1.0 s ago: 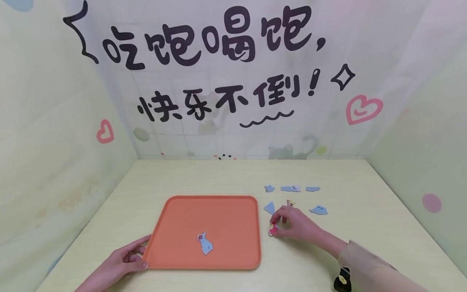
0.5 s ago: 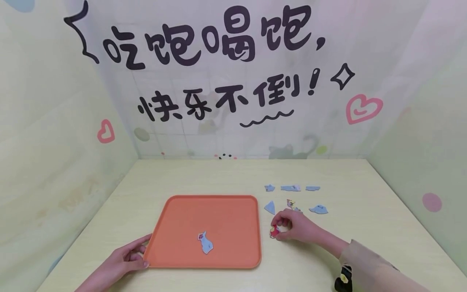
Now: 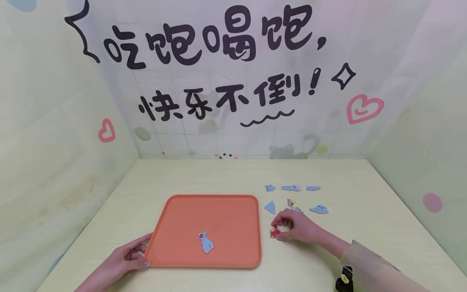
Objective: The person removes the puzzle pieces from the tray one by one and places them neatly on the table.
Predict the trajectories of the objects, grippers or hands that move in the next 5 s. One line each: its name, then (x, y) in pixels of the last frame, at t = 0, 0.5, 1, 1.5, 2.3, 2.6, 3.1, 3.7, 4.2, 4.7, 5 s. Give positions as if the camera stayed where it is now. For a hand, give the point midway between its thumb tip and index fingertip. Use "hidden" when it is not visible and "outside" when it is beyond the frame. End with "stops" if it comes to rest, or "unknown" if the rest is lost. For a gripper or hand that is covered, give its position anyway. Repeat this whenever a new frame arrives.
right hand: (266, 231) (266, 232) (266, 233) (267, 233) (261, 217) (248, 208) (217, 209) (191, 233) (193, 243) (195, 244) (196, 238)

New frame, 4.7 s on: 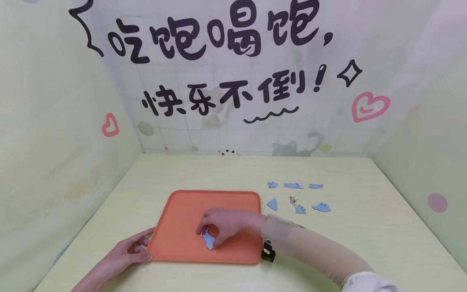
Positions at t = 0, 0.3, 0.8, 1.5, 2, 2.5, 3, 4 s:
light blue puzzle piece with a red spot: (209, 239) (209, 233) (222, 222) (254, 211) (275, 211) (291, 215) (298, 227) (305, 234)
right hand: (197, 239) (198, 234) (210, 222) (243, 211) (264, 210) (281, 214) (288, 224) (293, 232)

